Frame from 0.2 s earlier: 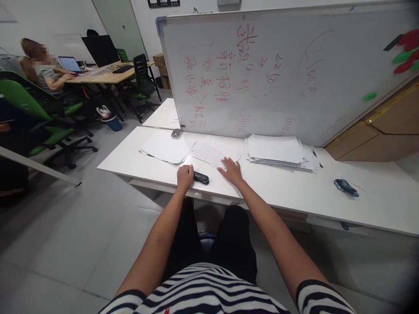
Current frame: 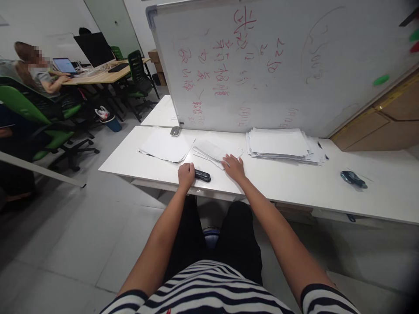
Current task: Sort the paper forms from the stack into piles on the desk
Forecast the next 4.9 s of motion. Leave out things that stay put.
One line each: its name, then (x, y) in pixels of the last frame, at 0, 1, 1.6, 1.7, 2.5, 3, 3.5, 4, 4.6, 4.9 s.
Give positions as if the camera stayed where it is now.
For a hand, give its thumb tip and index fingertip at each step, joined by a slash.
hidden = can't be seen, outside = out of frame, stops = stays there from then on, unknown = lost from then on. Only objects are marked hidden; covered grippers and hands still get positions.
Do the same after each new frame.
white paper form set: (213, 151) (213, 153) (216, 156) (224, 168) (246, 184) (244, 179) (232, 172) (233, 175) (230, 199) (240, 207)
left hand: (192, 164)/(194, 171) (192, 164)/(195, 171) (192, 164)/(194, 171) (192, 164)/(194, 170) (192, 164)/(195, 168) (191, 165)/(195, 169) (191, 164)/(194, 169) (190, 163)/(194, 168) (220, 201)/(216, 197) (222, 212)/(224, 205)
right hand: (224, 162)/(222, 160) (227, 163)/(225, 163) (232, 168)/(229, 167) (243, 179)/(239, 178) (254, 195)/(252, 198) (259, 184)/(274, 177) (244, 160)/(244, 154) (238, 165)/(241, 164) (236, 194)/(243, 183) (259, 216)/(270, 201)

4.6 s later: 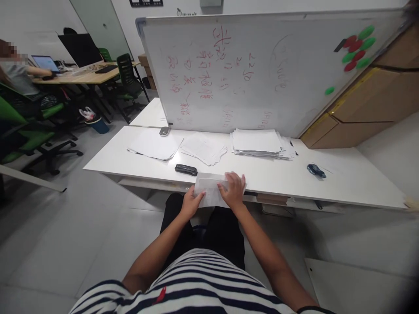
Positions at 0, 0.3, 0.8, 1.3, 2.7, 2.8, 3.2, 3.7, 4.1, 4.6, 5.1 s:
white paper form set: (213, 189) (222, 196) (219, 205) (216, 200) (206, 189) (207, 190) (207, 190) (231, 194) (250, 153) (256, 142) (256, 142)
left hand: (205, 192)/(202, 190) (206, 201)/(208, 195) (200, 194)/(202, 196) (197, 182)/(200, 189) (193, 167)/(191, 169) (195, 167)/(191, 169) (195, 167)/(192, 169) stops
right hand: (219, 186)/(225, 176) (238, 203)/(248, 191) (228, 210)/(229, 208) (228, 207)/(227, 205) (220, 195)/(218, 193) (220, 195)/(218, 192) (219, 195)/(217, 193) (250, 200)/(247, 198) (264, 150)/(263, 155) (216, 153)/(217, 147) (207, 159)/(205, 154)

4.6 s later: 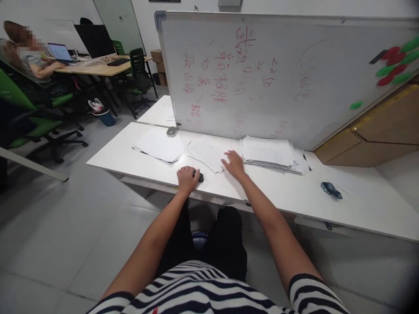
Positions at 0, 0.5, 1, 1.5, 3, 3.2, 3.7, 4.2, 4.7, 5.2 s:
white paper form set: (207, 154) (207, 154) (210, 151) (212, 159) (216, 220) (222, 221) (234, 192) (229, 192) (229, 191) (224, 205)
left hand: (198, 171)/(196, 174) (198, 171)/(197, 174) (198, 172)/(196, 174) (198, 172)/(196, 174) (204, 205)/(204, 202) (208, 210)/(211, 207) (212, 183)/(218, 179) (210, 183)/(211, 182) (212, 190)/(213, 186) (194, 172)/(194, 169)
right hand: (224, 160)/(226, 153) (214, 165)/(213, 160) (220, 162)/(218, 160) (216, 163)/(218, 158) (238, 229)/(235, 214) (238, 228)/(246, 213) (249, 198)/(252, 189) (247, 194)/(246, 193) (242, 197)/(241, 198) (244, 215)/(241, 212)

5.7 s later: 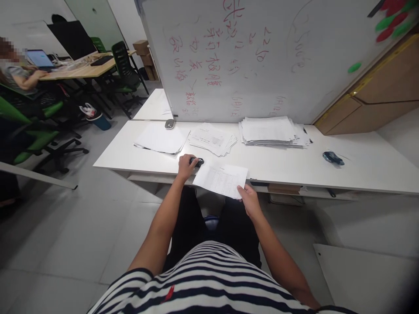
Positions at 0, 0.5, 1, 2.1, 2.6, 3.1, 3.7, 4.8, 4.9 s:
white paper form set: (221, 179) (220, 178) (218, 179) (217, 180) (217, 181) (217, 181) (215, 182) (256, 167) (263, 143)
right hand: (238, 185)/(236, 185) (236, 184)/(234, 184) (235, 184)/(233, 183) (234, 185)/(232, 185) (233, 186)/(231, 186) (232, 187)/(230, 185) (230, 187)/(229, 185) (276, 171)/(274, 171) (281, 151)/(280, 155)

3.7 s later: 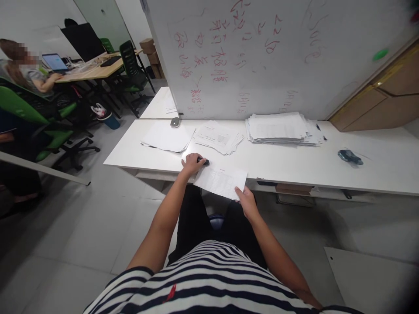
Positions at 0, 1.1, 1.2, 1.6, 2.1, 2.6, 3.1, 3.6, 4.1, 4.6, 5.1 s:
white paper form set: (220, 181) (263, 166) (271, 140) (274, 125) stops
white form set with printed table: (217, 137) (217, 137) (217, 137) (217, 137) (217, 137) (214, 135) (226, 151) (231, 180) (236, 190) (238, 160) (230, 163)
left hand: (205, 159)/(202, 161) (202, 155)/(201, 156) (202, 155)/(201, 156) (202, 155)/(201, 157) (202, 155)/(201, 157) (202, 156)/(201, 157) (199, 155)/(198, 153) (209, 177)/(219, 181) (217, 187)/(213, 189) (219, 164)/(215, 158) (213, 167)/(211, 167)
right hand: (236, 186)/(234, 184) (285, 170)/(282, 171) (290, 149)/(290, 153) (288, 119)/(304, 110) (221, 145)/(226, 138) (228, 140)/(228, 141) (244, 167)/(243, 159) (250, 202)/(247, 194) (258, 194)/(265, 183) (258, 164)/(267, 157) (248, 169)/(251, 166)

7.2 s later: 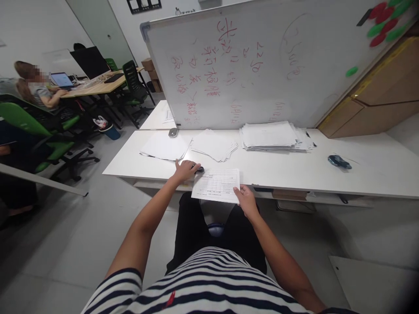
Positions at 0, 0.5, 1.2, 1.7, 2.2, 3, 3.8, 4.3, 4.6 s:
white form set with printed table: (216, 184) (215, 184) (238, 182) (246, 173) (262, 136) (265, 135) stops
white paper form set: (214, 145) (214, 145) (214, 145) (214, 145) (214, 145) (214, 145) (208, 145) (206, 147) (208, 153)
left hand: (200, 165)/(198, 167) (211, 159)/(210, 157) (193, 161)/(194, 166) (199, 168)/(194, 161) (202, 169)/(197, 162) (201, 166)/(194, 163) stops
right hand: (234, 187)/(234, 187) (233, 188)/(233, 189) (260, 185)/(257, 183) (268, 184)/(266, 184) (280, 127)/(284, 128) (218, 153)/(219, 152) stops

